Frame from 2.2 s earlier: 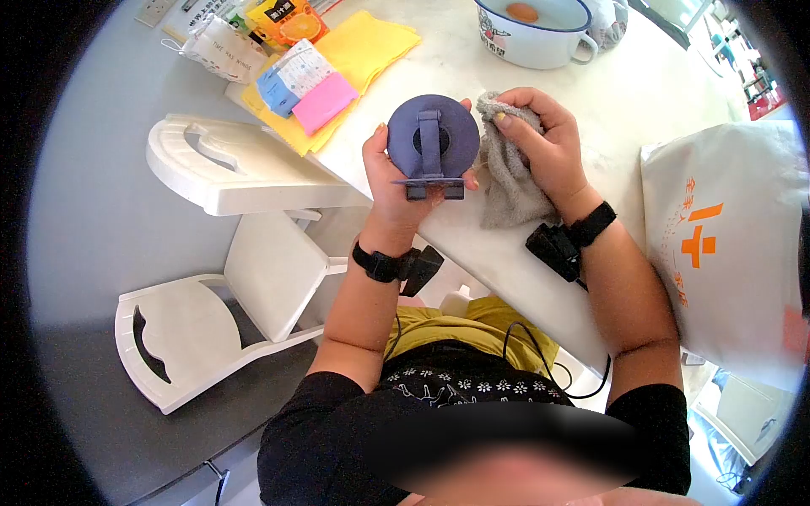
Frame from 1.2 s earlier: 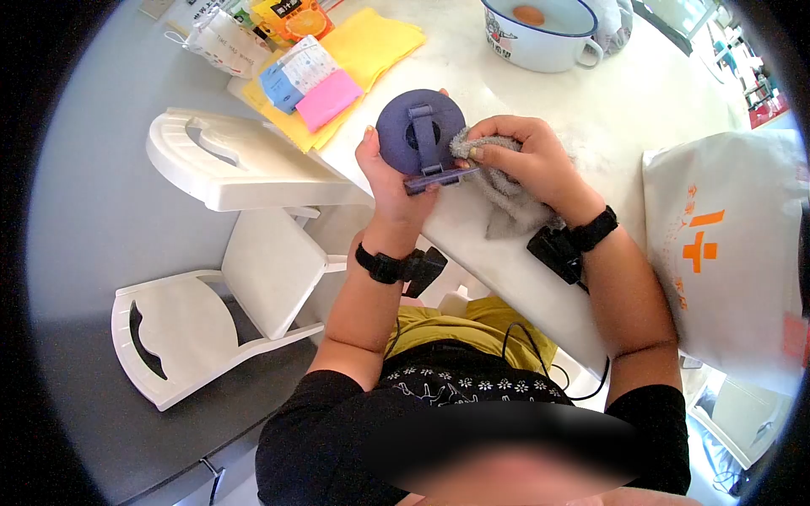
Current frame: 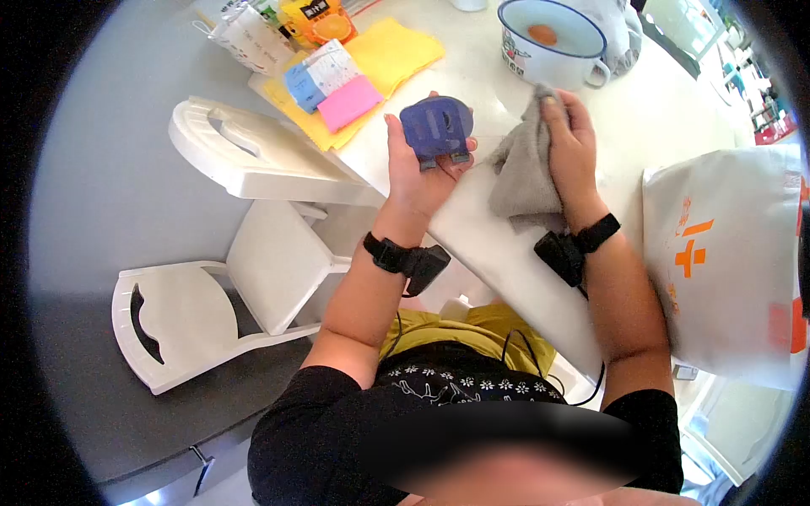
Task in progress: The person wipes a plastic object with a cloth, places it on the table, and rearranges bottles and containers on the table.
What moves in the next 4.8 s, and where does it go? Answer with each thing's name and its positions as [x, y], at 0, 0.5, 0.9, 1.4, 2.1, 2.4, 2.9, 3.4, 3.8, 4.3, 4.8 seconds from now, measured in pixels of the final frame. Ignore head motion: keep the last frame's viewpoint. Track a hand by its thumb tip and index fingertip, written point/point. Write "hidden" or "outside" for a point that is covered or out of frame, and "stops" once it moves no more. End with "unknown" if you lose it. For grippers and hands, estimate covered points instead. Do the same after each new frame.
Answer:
dark purple plastic phone stand: [437, 129] [422, 129] [433, 129] [443, 127] [274, 44] [324, 14] [397, 3] [436, 60] [429, 71] [441, 91] [449, 107]
gray cleaning cloth: [528, 164] [523, 152] [509, 141] [502, 135] [451, 140] [485, 124] [610, 163] [609, 176] stops
left hand: [384, 114]/[437, 95] [374, 120]/[415, 98] [389, 112]/[440, 109] [413, 97]/[457, 109] [248, 44]/[319, 27] [313, 13]/[367, 11] outside/[437, 10] [431, 40]/[456, 53] [428, 57]/[450, 65] [439, 73]/[455, 86] [432, 127]/[427, 99]
right hand: [540, 106]/[536, 98] [539, 113]/[545, 93] [526, 133]/[526, 109] [520, 132]/[518, 107] [421, 200]/[438, 153] [472, 176]/[478, 138] [587, 204]/[610, 174] [443, 59]/[481, 75] [439, 66]/[461, 78] [451, 81]/[468, 87] [469, 105]/[481, 103]

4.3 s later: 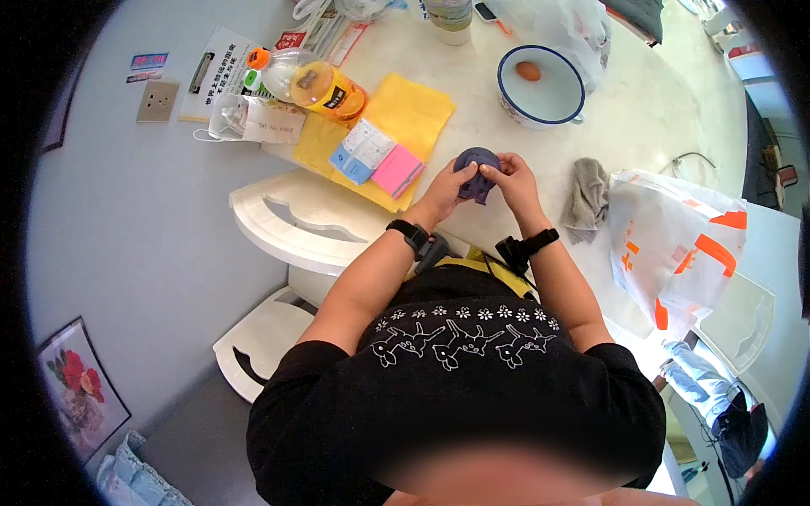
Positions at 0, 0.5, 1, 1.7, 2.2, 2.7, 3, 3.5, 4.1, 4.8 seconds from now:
dark purple plastic phone stand: [477, 172] [472, 155] [446, 149] [415, 199] [392, 196] [376, 149] [294, 120] [300, 117] [314, 121] [281, 111]
left hand: [477, 167]/[483, 159] [468, 183]/[454, 153] [464, 169]/[451, 148] [410, 180]/[402, 180] [419, 166]/[412, 169] [397, 150]/[388, 160] [402, 131]/[400, 131] [398, 154]/[400, 130] [398, 164]/[400, 130] [377, 140]/[361, 119]
right hand: [484, 167]/[491, 158] [489, 161]/[494, 148] [469, 170]/[490, 135] [469, 176]/[483, 134] [473, 178]/[484, 133] [470, 178]/[474, 134] [447, 153]/[445, 111] [429, 140]/[411, 114] [420, 124]/[413, 112] [428, 129]/[454, 108]

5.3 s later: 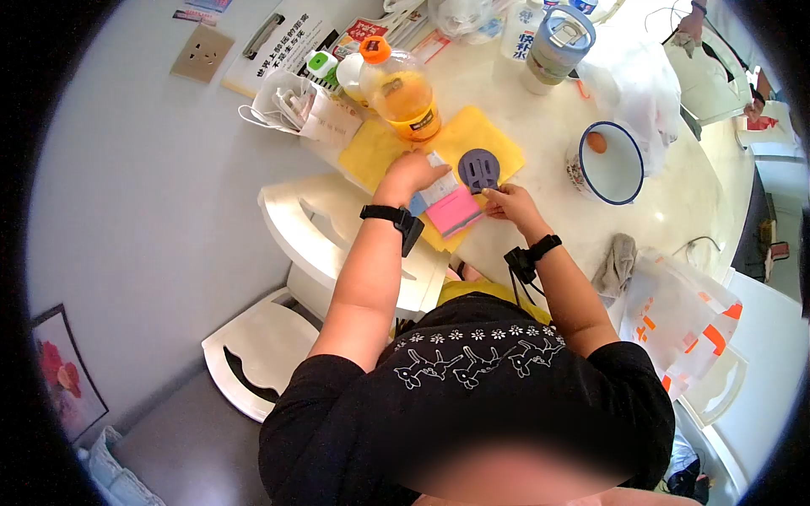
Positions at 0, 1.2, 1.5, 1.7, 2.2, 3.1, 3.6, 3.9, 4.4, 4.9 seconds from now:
large folded yellow sheet: [461, 156] [480, 183] stops
pink packet: [453, 211] [503, 228] stops
blue and white packet: [432, 185] [471, 199] stops
large orange juice bottle with orange cap: [402, 94] [402, 94] [402, 86] [412, 71] [424, 42] [426, 20] stops
small yellow bottle with white cap: [354, 80] [354, 80] [354, 80] [354, 80] [354, 80] [354, 80] [354, 80] [360, 77] [356, 73] [389, 58]
left hand: [445, 169]/[427, 161] [380, 135]/[370, 120] [393, 134]/[378, 113] [402, 135]/[384, 109] [421, 136]/[402, 97] unknown
right hand: [485, 192]/[489, 200] [440, 141]/[457, 96] [402, 130]/[420, 84] [409, 113]/[429, 78] [415, 75]/[438, 47] [417, 50]/[445, 27] [415, 51]/[450, 16] [371, 91]/[370, 42] [357, 85]/[339, 68] [393, 55]/[374, 34]

